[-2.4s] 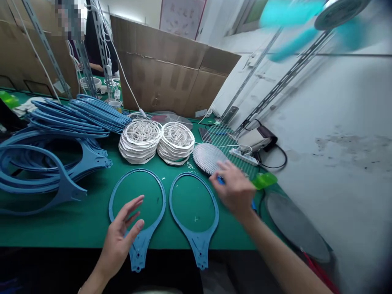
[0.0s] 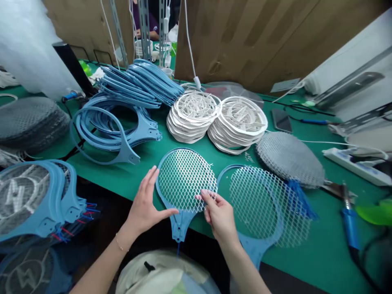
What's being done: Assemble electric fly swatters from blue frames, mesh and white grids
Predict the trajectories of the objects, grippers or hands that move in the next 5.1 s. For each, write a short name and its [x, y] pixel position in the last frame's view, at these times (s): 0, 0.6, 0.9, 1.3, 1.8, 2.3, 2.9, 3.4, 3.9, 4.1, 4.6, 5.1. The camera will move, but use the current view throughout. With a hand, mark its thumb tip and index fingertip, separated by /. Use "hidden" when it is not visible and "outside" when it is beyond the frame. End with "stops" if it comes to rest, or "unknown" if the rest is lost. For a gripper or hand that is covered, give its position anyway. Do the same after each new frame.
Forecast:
blue swatter frame: [182, 189] [182, 187] [184, 188] [176, 183] stops
blue swatter frame: [250, 214] [250, 214] [250, 214] [250, 214] [250, 214] [244, 215] [238, 214] stops
coarse metal mesh with blue wire: [189, 180] [184, 179] [185, 179] [183, 177] [176, 174] stops
coarse metal mesh with blue wire: [269, 204] [269, 204] [269, 204] [269, 204] [266, 206] [247, 203] [241, 203] [239, 200] [240, 205] stops
white plastic lightning grid: hidden hidden hidden hidden hidden hidden hidden hidden [200, 103] [197, 102] [249, 115] [176, 178]
white plastic lightning grid: hidden hidden hidden hidden hidden hidden hidden hidden [243, 113] [244, 114] [255, 203] [243, 206]
left hand: [175, 207]/[159, 169] [175, 214]/[171, 179] [174, 214]/[171, 182] [167, 209]/[173, 193] [229, 256]/[234, 230] [233, 234]/[223, 193] [224, 233]/[228, 200] [229, 245]/[228, 207] [188, 119]/[194, 113] [189, 118]/[191, 119] [210, 133]/[249, 119] [168, 207]/[184, 204]
right hand: [202, 189]/[202, 193] [194, 188]/[194, 193] [199, 189]/[198, 201] [199, 209]/[196, 200] [301, 221]/[296, 223] [280, 228]/[270, 225] [268, 227]/[259, 229] [272, 235]/[267, 235] [247, 132]/[240, 133] [254, 129]/[251, 125] [261, 256]/[251, 248] [193, 153]/[190, 153]

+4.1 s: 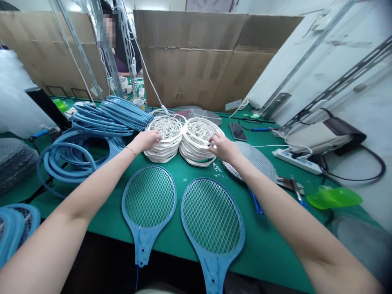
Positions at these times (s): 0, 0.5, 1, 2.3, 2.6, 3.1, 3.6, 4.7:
white plastic lightning grid: [164, 127] [185, 141] [152, 201] [155, 199] [153, 197] [152, 196] [152, 195] [145, 192]
white plastic lightning grid: [203, 132] [223, 211] [211, 217] [211, 217] [211, 217] [211, 217] [211, 217] [209, 214]
left hand: [158, 142]/[160, 142] [153, 160]/[167, 150] [138, 234]/[153, 227] [152, 181]/[154, 175] [136, 206]/[147, 188] [142, 230]/[148, 190] [142, 229]/[150, 187] [215, 202]/[206, 190]
right hand: [211, 144]/[209, 141] [229, 266]/[216, 260] [163, 173]/[162, 172] [157, 168]/[156, 171] [146, 228]/[149, 222] [149, 232]/[150, 233] [147, 233]/[149, 230] [217, 180]/[213, 181]

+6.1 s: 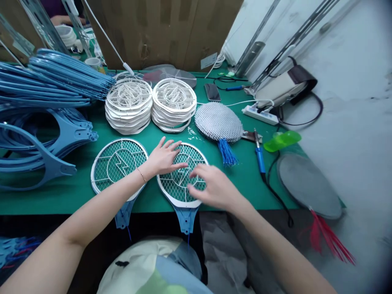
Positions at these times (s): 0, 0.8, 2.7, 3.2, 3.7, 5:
fine metal mesh with red wire: hidden hidden [321, 182] [332, 181] [201, 163] [182, 171]
left hand: [190, 163]/[182, 152] [186, 202]/[189, 165] [131, 187]/[134, 163] [142, 181]/[145, 156] [165, 152]/[169, 148] [190, 187]/[190, 159]
right hand: [189, 180]/[189, 175] [186, 202]/[188, 202] [360, 195]/[370, 204] [390, 182]/[390, 199] [222, 167]/[220, 169] [197, 171]/[205, 176]

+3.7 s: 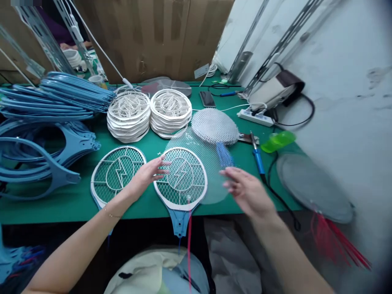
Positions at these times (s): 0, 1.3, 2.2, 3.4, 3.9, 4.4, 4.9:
fine metal mesh with red wire: [197, 167] [181, 177] stops
blue-handled soldering iron: [257, 157] [257, 157] [258, 152] [198, 155] [198, 154] [196, 155] [225, 158]
left hand: [162, 159]/[167, 155] [189, 193]/[189, 165] stops
right hand: [217, 171]/[216, 173] [195, 176]/[203, 180] [260, 161]/[264, 161] [203, 157]/[201, 153] [212, 156]/[199, 151] [216, 159]/[198, 153] [230, 164]/[226, 159]

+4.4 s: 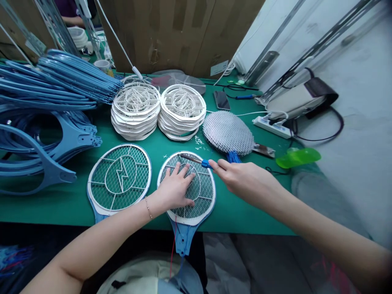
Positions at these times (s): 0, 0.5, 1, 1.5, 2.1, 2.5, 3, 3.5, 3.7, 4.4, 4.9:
blue swatter frame: [186, 197] [186, 197] [186, 197] [186, 197] [186, 197] [186, 197] [186, 197] [186, 197] [186, 197] [186, 196] [186, 184]
coarse metal mesh with blue wire: [186, 187] [186, 187] [186, 187] [186, 187] [186, 187] [186, 187] [186, 187] [186, 187] [186, 187] [187, 187] [187, 175]
white plastic lightning grid: [186, 187] [186, 187] [186, 187] [186, 187] [186, 187] [186, 187] [186, 187] [186, 187] [186, 187] [187, 187] [187, 175]
fine metal mesh with red wire: [186, 185] [186, 186] [187, 184] [186, 184] [186, 184] [187, 184] [186, 185] [187, 184] [186, 185] [187, 187] [187, 176]
blue-handled soldering iron: [207, 163] [243, 173] [258, 245] [254, 242] [253, 241] [251, 233] [261, 233] [274, 170] [274, 178] stops
left hand: [195, 206]/[195, 173] [195, 207]/[197, 174] [195, 206]/[197, 174] [195, 206]/[197, 174] [195, 206]/[197, 174] [195, 207]/[196, 174] [196, 206]/[196, 174] [195, 203]/[199, 178] [194, 203]/[195, 186] [176, 238]/[199, 190] [184, 223]/[199, 176]
right hand: [232, 173]/[210, 162] [250, 183]/[244, 174] [275, 255]/[258, 239] [272, 252]/[254, 237] [271, 251]/[253, 235] [269, 240]/[249, 225] [277, 240]/[262, 225] [272, 179]/[280, 171] [208, 246]/[201, 224] [181, 264]/[177, 262] [186, 242]/[184, 245]

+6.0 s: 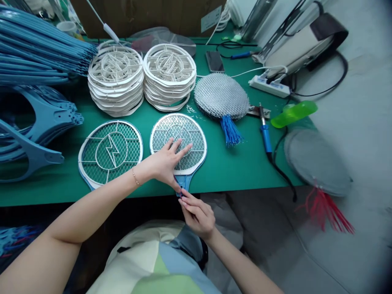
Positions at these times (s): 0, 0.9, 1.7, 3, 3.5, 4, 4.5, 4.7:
blue swatter frame: [110, 162] [110, 162] [110, 162] [122, 159] [125, 158] [122, 158] [120, 171] [133, 167]
coarse metal mesh with blue wire: [111, 153] [111, 153] [111, 153] [118, 151] [122, 150] [118, 151] [116, 162] [129, 156]
white plastic lightning grid: [111, 152] [111, 152] [111, 152] [117, 151] [121, 150] [117, 150] [115, 161] [127, 157]
left hand: [180, 191]/[192, 145] [187, 186]/[192, 142] [185, 192]/[194, 145] [126, 187]/[128, 161] [128, 191]/[129, 159] [130, 196]/[131, 158] [55, 209]/[54, 201] [85, 192]/[95, 181]
right hand: [182, 203]/[181, 208] [190, 206]/[184, 201] [180, 217]/[179, 207] [136, 207]/[116, 204] [133, 211]/[120, 211] [129, 212]/[118, 214] [117, 203]/[103, 193] [132, 202]/[127, 186]

